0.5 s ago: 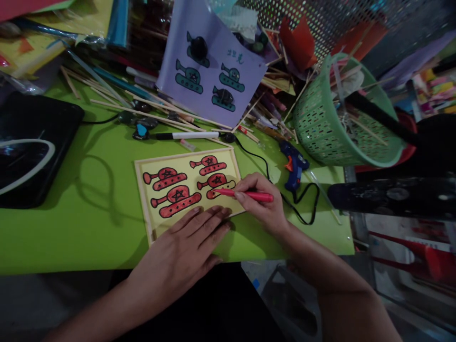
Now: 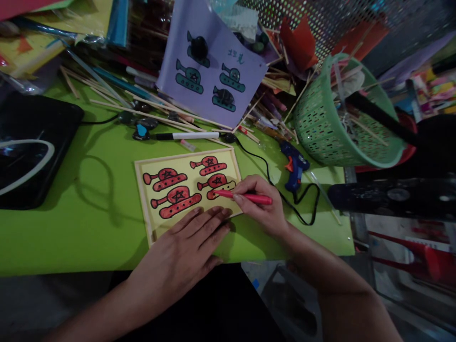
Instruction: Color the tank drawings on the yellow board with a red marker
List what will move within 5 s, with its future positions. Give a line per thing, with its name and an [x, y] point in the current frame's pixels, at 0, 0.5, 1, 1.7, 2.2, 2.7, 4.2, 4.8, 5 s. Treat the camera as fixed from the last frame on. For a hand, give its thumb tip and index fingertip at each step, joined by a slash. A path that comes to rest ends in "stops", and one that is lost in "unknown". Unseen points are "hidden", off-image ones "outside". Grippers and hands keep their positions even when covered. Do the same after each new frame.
red marker: [244, 197] [244, 196] [246, 196] [250, 195] [251, 194] [253, 194] [254, 194] [259, 192] [260, 191]
right hand: [231, 196]/[234, 197] [232, 196]/[236, 198] [234, 195]/[237, 197] [239, 192]/[242, 195] [238, 192]/[241, 195] [241, 191]/[244, 195] [242, 190]/[245, 195] [248, 188]/[250, 193] [248, 187]/[251, 192]

